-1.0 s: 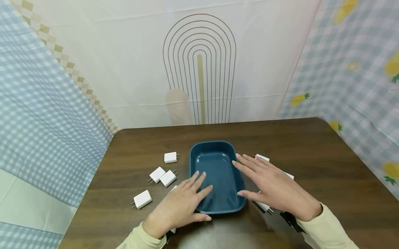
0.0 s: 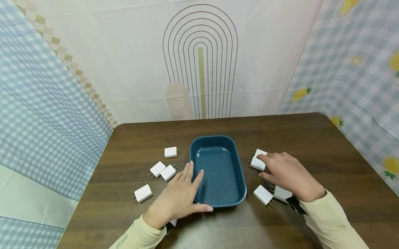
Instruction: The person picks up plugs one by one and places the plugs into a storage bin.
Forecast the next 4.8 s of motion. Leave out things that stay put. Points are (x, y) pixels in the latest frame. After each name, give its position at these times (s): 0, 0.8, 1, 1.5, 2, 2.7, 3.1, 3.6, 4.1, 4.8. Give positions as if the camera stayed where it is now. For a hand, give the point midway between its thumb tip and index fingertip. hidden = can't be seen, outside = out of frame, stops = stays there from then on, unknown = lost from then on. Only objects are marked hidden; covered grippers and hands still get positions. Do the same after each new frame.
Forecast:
white plug adapter: (257, 163) (257, 165) (257, 165) (258, 167) (260, 171) (254, 166) (252, 167) (245, 170) (238, 179) (234, 185)
right hand: (259, 167) (256, 169) (256, 169) (258, 169) (259, 173) (253, 164) (250, 164) (243, 169) (235, 179) (229, 185)

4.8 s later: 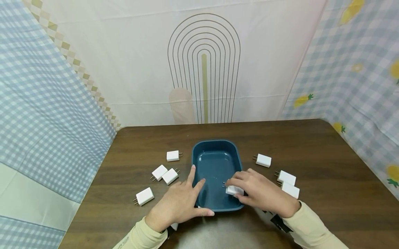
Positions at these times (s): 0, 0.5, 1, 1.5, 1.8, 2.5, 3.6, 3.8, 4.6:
right hand: (230, 190) (230, 193) (229, 196) (230, 198) (230, 199) (228, 197) (229, 191) (230, 189) (233, 175)

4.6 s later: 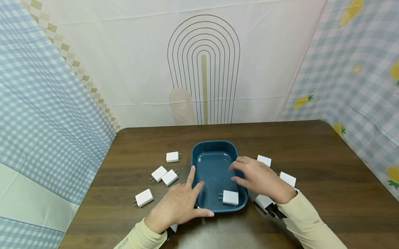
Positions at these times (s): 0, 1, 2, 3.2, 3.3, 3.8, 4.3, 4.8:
white plug adapter: (264, 160) (264, 160) (262, 162) (263, 166) stops
right hand: (233, 176) (249, 158) (256, 162) (262, 165) (262, 165) (263, 170) (263, 171) (260, 168)

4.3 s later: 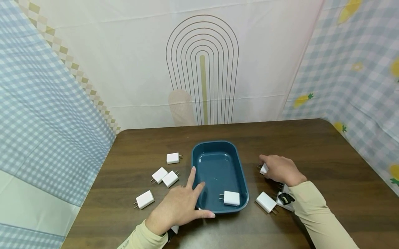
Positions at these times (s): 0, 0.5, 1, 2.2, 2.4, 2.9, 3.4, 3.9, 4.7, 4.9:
white plug adapter: (265, 169) (263, 167) (255, 165) (236, 167) (232, 170) (229, 176) (231, 179) (232, 181) stops
right hand: (264, 171) (260, 168) (254, 162) (233, 167) (230, 170) (226, 176) (227, 179) (227, 181) stops

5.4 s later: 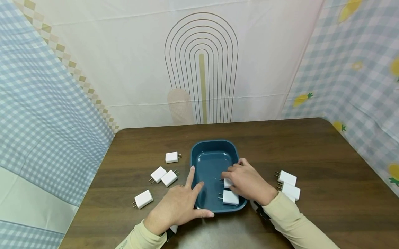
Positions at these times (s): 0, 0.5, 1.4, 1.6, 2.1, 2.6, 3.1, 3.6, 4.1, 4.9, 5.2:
right hand: (227, 183) (226, 184) (225, 184) (226, 184) (228, 182) (232, 176) (240, 173) (248, 172) (254, 183) (255, 188) (254, 188)

